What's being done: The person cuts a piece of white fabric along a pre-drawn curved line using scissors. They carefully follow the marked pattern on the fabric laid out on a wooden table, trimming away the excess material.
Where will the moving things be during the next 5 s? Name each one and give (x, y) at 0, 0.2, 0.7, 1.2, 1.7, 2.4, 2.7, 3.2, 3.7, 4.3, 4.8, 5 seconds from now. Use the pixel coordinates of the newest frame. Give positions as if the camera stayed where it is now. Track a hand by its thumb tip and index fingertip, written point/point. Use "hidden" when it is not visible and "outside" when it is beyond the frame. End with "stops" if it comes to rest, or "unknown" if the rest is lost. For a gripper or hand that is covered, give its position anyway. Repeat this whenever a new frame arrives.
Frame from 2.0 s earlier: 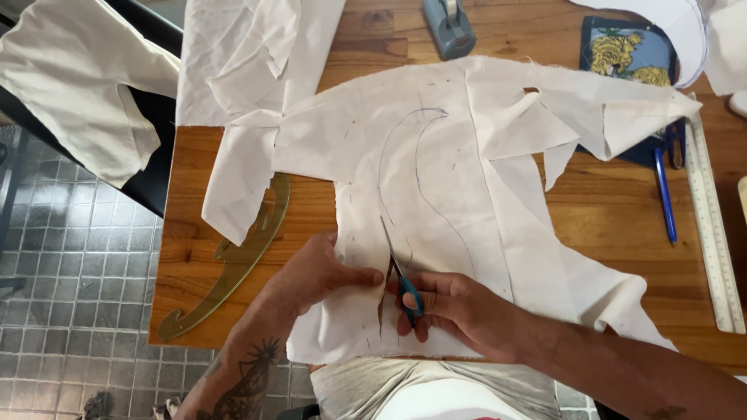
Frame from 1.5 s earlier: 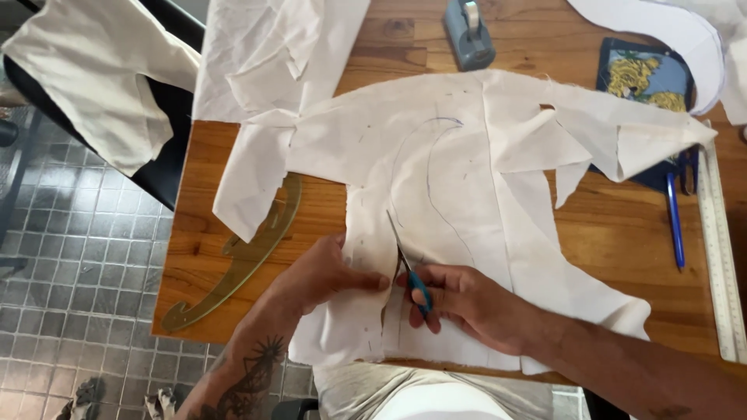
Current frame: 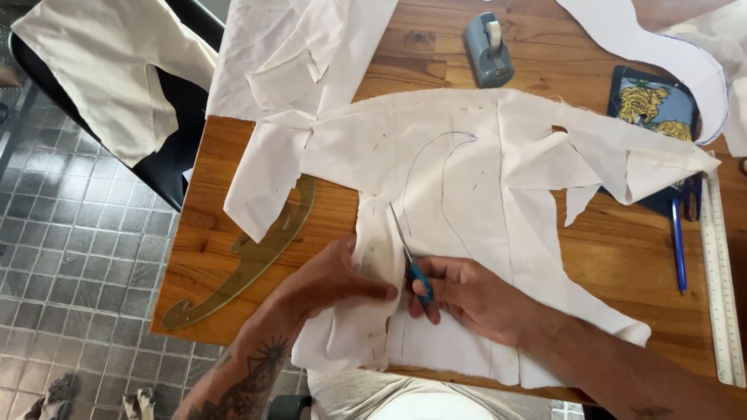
blue-handled scissors: (410, 257) (408, 249) (404, 239) (400, 232) (396, 230) (409, 243) (416, 248) (425, 277) (412, 253) (394, 246) (392, 235) (393, 236)
white fabric with drawn curved outline: (462, 229) (461, 228) (461, 227) (461, 226) (459, 230) (467, 242) (471, 242) (470, 245) (465, 235) stops
left hand: (396, 295)/(393, 269) (408, 298)/(392, 267) (408, 303)/(393, 270) (406, 303)/(393, 272) (401, 313)/(395, 279) (411, 338)/(403, 288) (422, 342)/(409, 296) (404, 198)/(368, 164) (392, 155)/(385, 142) (392, 206)/(394, 178) stops
right hand: (416, 285)/(406, 290) (415, 272)/(403, 280) (409, 265)/(398, 271) (399, 258)/(388, 259) (395, 253)/(383, 249) (398, 267)/(386, 256) (407, 278)/(396, 264) (423, 311)/(409, 291) (407, 291)/(392, 275) (385, 279)/(375, 256) (383, 265)/(371, 247) (384, 275)/(371, 241)

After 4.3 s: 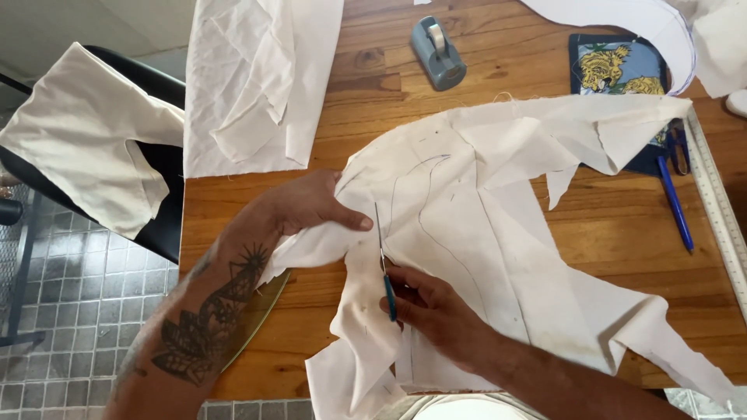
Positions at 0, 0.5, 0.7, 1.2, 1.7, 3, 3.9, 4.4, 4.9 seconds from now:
blue-handled scissors: (384, 265) (378, 256) (378, 257) (376, 248) (379, 247) (383, 256) (382, 245) (382, 237) (388, 227)
left hand: (371, 228)/(372, 197) (370, 228)/(367, 195) (368, 230)/(368, 200) (371, 236)/(376, 205) (371, 243)/(378, 210) (373, 201)/(350, 171) (381, 237)/(368, 203) (378, 238)/(363, 204) (383, 238)/(370, 194)
right hand: (380, 301)/(368, 278) (373, 288)/(361, 271) (375, 299)/(359, 266) (374, 284)/(363, 270) (374, 281)/(358, 261) (380, 295)/(365, 262) (379, 279)/(366, 261) (378, 271)/(366, 251) (385, 262)/(372, 242)

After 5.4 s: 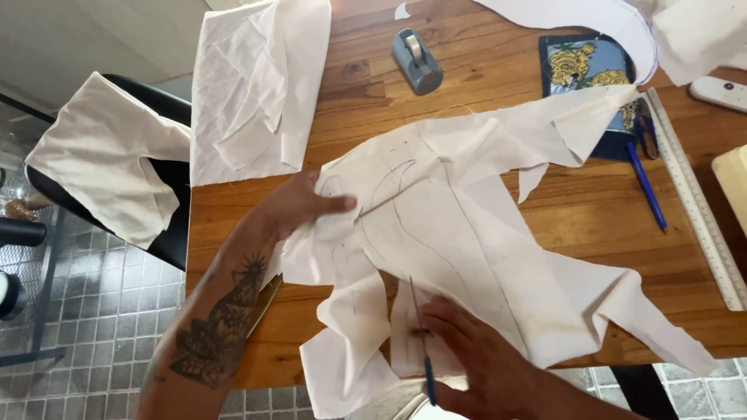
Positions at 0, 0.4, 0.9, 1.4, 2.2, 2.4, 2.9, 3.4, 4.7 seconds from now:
blue-handled scissors: (423, 338) (536, 325) (548, 321) (443, 348) (424, 316) (422, 316) (416, 306) (413, 299) (407, 281)
white fabric with drawn curved outline: (435, 233) (478, 242) (517, 258) (512, 259) (508, 264) stops
left hand: (358, 203)/(349, 191) (381, 218)/(358, 236) (405, 253)/(407, 273) (410, 272)/(408, 262) (411, 290)/(413, 264) (410, 291)/(412, 264) (409, 291)/(411, 264) (407, 296)/(408, 267) (397, 314)/(404, 261)
right hand: (427, 385)/(419, 322) (534, 362)/(506, 310) (574, 373)/(544, 337) (457, 386)/(432, 372) (424, 354)/(411, 336) (421, 359)/(410, 334) (416, 346)/(403, 330) (411, 335)/(401, 316) (399, 313)/(389, 297)

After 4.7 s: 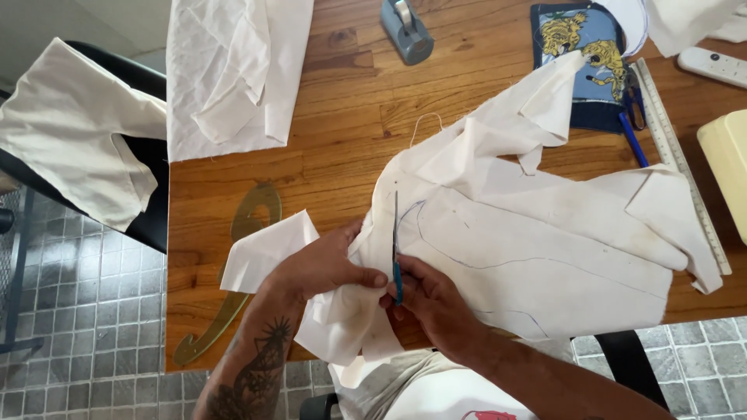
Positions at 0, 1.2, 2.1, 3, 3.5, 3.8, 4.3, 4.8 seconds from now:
blue-handled scissors: (396, 253) (392, 232) (395, 221) (391, 224) (545, 275) (559, 231) (550, 198) (432, 336)
white fabric with drawn curved outline: (496, 237) (503, 232) (505, 230) (497, 233) (493, 228) (490, 224) (498, 221) (497, 226)
left hand: (387, 284)/(393, 234) (401, 200)/(394, 210) (404, 199)/(389, 212) (387, 198)/(373, 202) (434, 181)/(416, 181) (404, 188)/(394, 192) (404, 255)/(394, 253) (398, 260)/(391, 263)
right hand: (388, 284)/(378, 270) (379, 262)/(368, 251) (379, 243)/(370, 241) (374, 249)/(369, 243) (517, 297)/(532, 260) (538, 248)/(573, 206) (533, 240)/(540, 208) (447, 371)/(417, 357)

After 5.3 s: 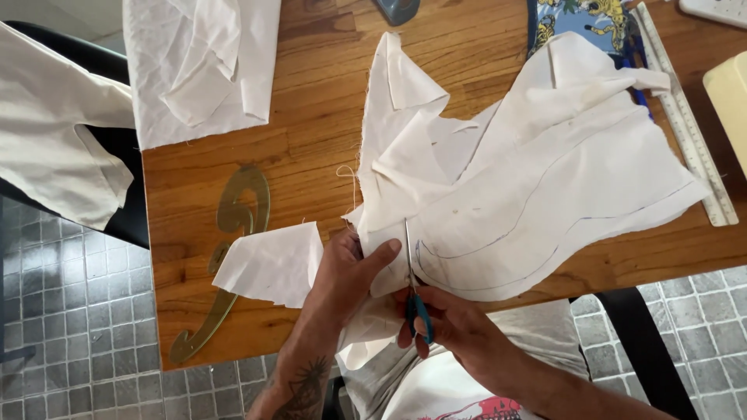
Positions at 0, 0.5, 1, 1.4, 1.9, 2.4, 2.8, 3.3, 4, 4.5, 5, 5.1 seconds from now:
blue-handled scissors: (413, 287) (411, 283) (407, 290) (409, 280) (412, 273) (416, 267) (418, 265) (434, 315) (578, 103) (577, 187) (625, 172) (618, 180)
white fabric with drawn curved outline: (495, 195) (492, 192) (499, 199) (506, 200) (510, 201) (514, 203) (518, 205) (530, 199) (515, 205) (537, 122) (499, 115) (498, 119)
left hand: (398, 242)/(399, 244) (398, 240)/(397, 241) (399, 240)/(391, 243) (402, 244)/(391, 249) (404, 250)/(399, 246) (407, 253)/(396, 256) (406, 255)/(396, 252) (382, 231)/(377, 238) (345, 243)/(335, 244) outside/(373, 3) (456, 161)/(425, 168) (497, 215)/(482, 238)
right hand: (416, 321)/(390, 306) (406, 321)/(392, 307) (401, 330)/(387, 315) (405, 315)/(388, 301) (404, 306)/(393, 307) (406, 299)/(394, 299) (409, 293)/(395, 291) (440, 346)/(434, 357) (570, 141)/(572, 142) (570, 224)/(555, 206) (617, 212)/(597, 189) (606, 214)/(589, 198)

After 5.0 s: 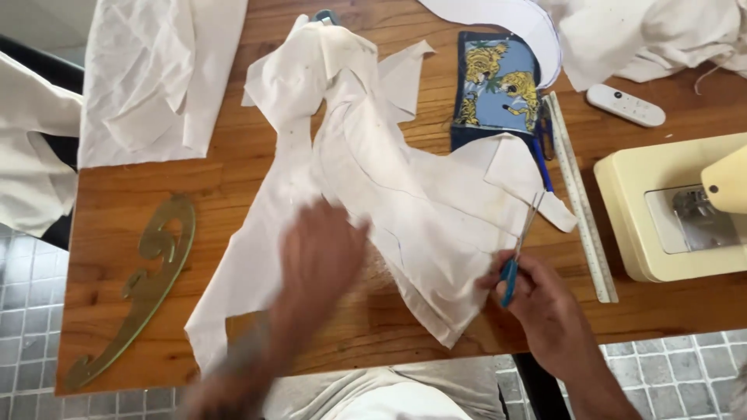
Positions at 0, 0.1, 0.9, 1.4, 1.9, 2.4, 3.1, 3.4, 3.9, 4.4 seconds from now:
blue-handled scissors: (517, 250) (510, 256) (456, 258) (479, 257) (459, 254) (349, 181) (384, 89) (422, 83) (435, 266) (462, 288)
white fabric with drawn curved outline: (385, 192) (383, 195) (360, 244) (356, 236) (342, 222) (322, 235) (335, 240) stops
left hand: (367, 221)/(339, 224) (408, 274)/(391, 295) (325, 276)/(312, 249) (330, 168)/(305, 159) (268, 155)/(277, 156) (349, 215)/(312, 175) (371, 187)/(343, 137) (377, 193)/(349, 141) (379, 347)/(349, 277) (350, 275)/(345, 234)
right hand: (505, 287)/(496, 261) (496, 287)/(488, 268) (440, 298)/(440, 257) (460, 288)/(462, 256) (437, 300)/(440, 277) (338, 206)/(340, 174) (386, 117)/(397, 78) (421, 112)/(436, 84) (435, 316)/(427, 281) (452, 322)/(451, 289)

